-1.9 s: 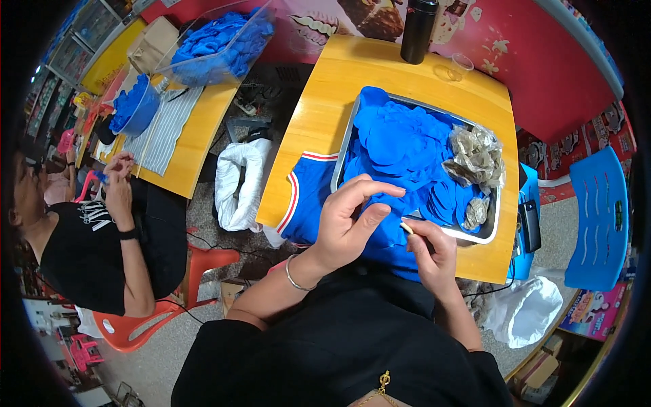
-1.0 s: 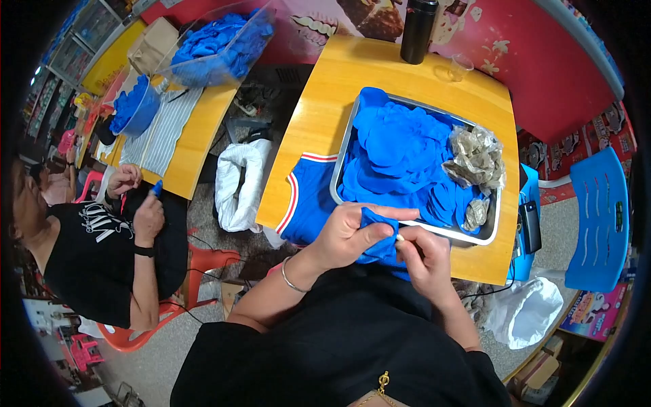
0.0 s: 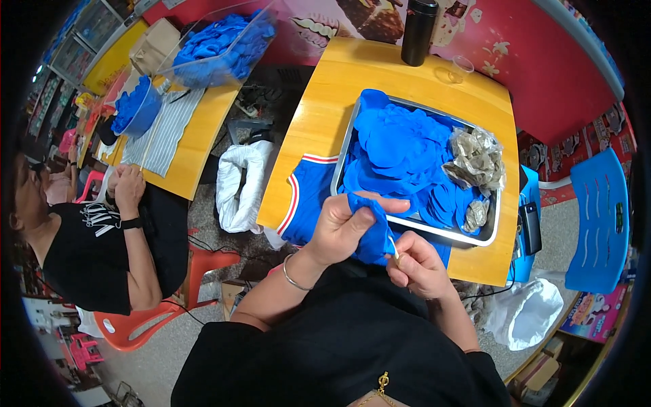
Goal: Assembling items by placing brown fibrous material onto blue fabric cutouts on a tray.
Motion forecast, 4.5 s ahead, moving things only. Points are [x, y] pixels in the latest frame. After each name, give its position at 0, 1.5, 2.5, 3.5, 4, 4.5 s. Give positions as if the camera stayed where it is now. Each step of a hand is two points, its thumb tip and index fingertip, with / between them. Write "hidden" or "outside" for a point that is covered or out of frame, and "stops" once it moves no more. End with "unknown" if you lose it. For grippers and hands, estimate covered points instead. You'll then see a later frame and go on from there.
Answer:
thin wooden stick: [394, 250] [409, 229] [408, 231] [403, 229] [395, 249] [399, 228]
left hand: [371, 209]/[393, 200] [377, 209]/[381, 204] [390, 209]/[379, 203] [380, 199]/[380, 188] [391, 213]/[401, 191] [394, 220]/[406, 206]
right hand: [403, 255]/[392, 253] [407, 234]/[411, 223] [405, 235]/[405, 224] [405, 236]/[405, 227] [400, 243]/[395, 238] [406, 232]/[404, 226]

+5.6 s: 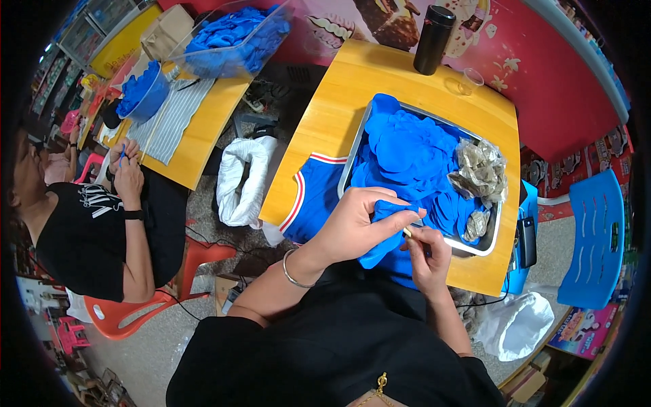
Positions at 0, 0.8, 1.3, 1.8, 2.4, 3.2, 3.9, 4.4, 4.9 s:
blue fabric cutout: [388, 232] [395, 231] [405, 239] [392, 254] [406, 265] [411, 217] [390, 242] [389, 225] [384, 237]
thin wooden stick: [408, 233] hidden hidden hidden hidden [405, 244] [403, 272] [407, 247] [407, 249]
left hand: [413, 219]/[425, 210] [417, 222]/[425, 202] [413, 243]/[430, 203] [408, 238]/[434, 219] [406, 243]/[422, 234] [406, 216]/[408, 200] [380, 229]/[402, 219] [393, 224]/[390, 200] [403, 217]/[402, 203]
right hand: [411, 239]/[411, 232] [408, 240]/[409, 232] [408, 243]/[415, 237] [402, 256]/[400, 253] [395, 264]/[389, 257] [407, 245]/[403, 236] [410, 263]/[393, 268] [414, 248]/[403, 245] [410, 252]/[406, 246]

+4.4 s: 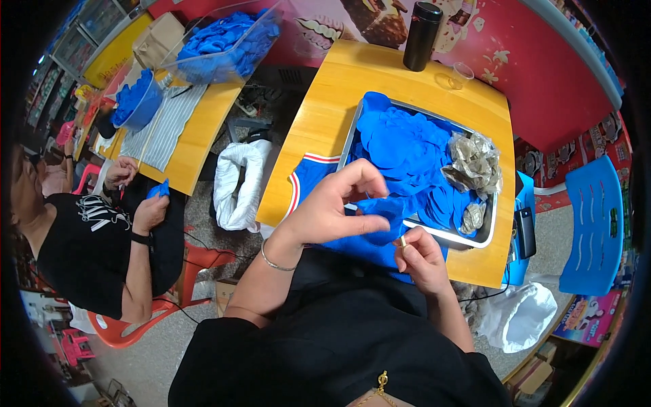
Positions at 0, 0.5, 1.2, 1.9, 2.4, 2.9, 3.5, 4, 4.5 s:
blue fabric cutout: [382, 220] [379, 233] [379, 237] [381, 234] [383, 238] [378, 236] [403, 229] [397, 243] [387, 241]
left hand: [387, 219]/[382, 196] [396, 211]/[394, 198] [385, 208]/[376, 205] [381, 198]/[376, 194] [378, 215]/[368, 210] [376, 214]/[384, 199] [391, 209]/[382, 208] [383, 227]/[374, 226] [365, 223]/[356, 227]
right hand: [410, 243]/[399, 240] [406, 246]/[402, 241] [403, 246]/[401, 240] [401, 243]/[396, 238] [401, 240]/[402, 233] [405, 233]/[406, 228] [416, 230]/[418, 224] [411, 244]/[413, 238] [401, 247]/[402, 236]

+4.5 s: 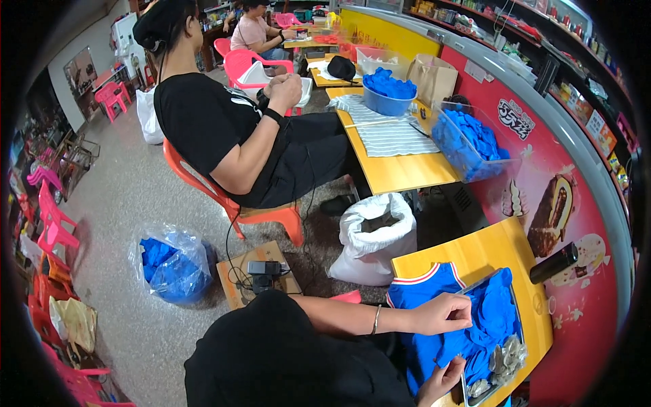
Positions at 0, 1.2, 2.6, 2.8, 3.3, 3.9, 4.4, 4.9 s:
blue fabric cutout: [455, 345] [456, 342] [454, 333] [466, 319] [462, 322] [453, 339] [448, 345] [460, 352]
thin wooden stick: hidden hidden [445, 351] [446, 352] [485, 341] [479, 347] stops
left hand: [470, 324]/[463, 321] [471, 319]/[466, 318] [470, 320]/[472, 315] [472, 305]/[475, 302] [468, 309]/[474, 306] [466, 325]/[462, 321] [462, 330]/[458, 328] [460, 300]/[458, 300]
right hand: [447, 357]/[452, 353] [451, 357]/[456, 352] [455, 353]/[459, 349] [456, 357]/[460, 353] [492, 345]/[498, 339] [460, 343]/[455, 345] [458, 350]/[454, 353] [477, 354]/[472, 358]

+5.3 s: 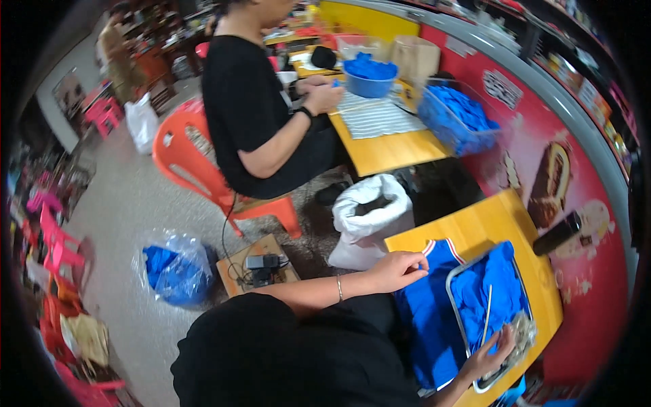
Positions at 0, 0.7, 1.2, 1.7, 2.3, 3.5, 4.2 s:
left hand: [424, 271]/[423, 266] [361, 284]/[357, 277] [357, 280]/[356, 277] [357, 281]/[357, 279] [357, 288]/[357, 284] [356, 295]/[356, 289] [357, 294]/[359, 287]
right hand: [499, 329]/[508, 322] [441, 337]/[441, 338] [434, 339]/[436, 337] [440, 336]/[443, 331] [436, 329]/[444, 319] outside [468, 347]/[472, 346]

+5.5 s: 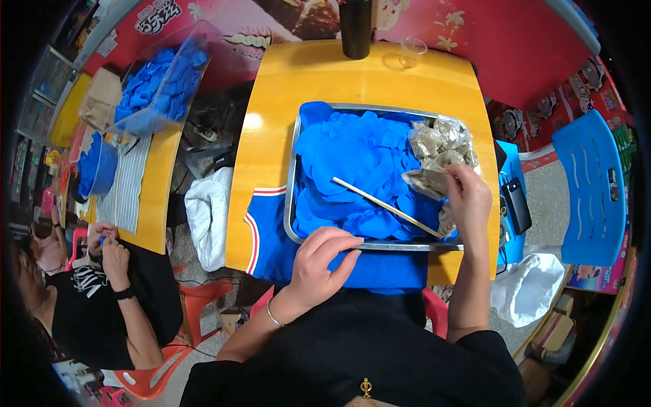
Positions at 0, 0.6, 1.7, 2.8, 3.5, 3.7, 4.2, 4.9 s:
stack of brown fibrous sheets: [429, 181] [372, 228] [365, 223] [539, 232] [380, 247] [379, 239] [356, 261] [448, 220]
left hand: [358, 250]/[358, 240] [376, 233]/[367, 210] [349, 231]/[353, 218] [342, 243]/[354, 244] [318, 247]/[357, 211] [351, 251]/[371, 218] [337, 233]/[341, 233] [346, 197]/[343, 182]
right hand: [450, 175]/[451, 170] [379, 215]/[383, 206] [390, 198]/[385, 192] [450, 176]/[455, 177] [393, 228]/[403, 219] [383, 224]/[390, 217] [352, 258]/[352, 241] [452, 205]/[454, 205]

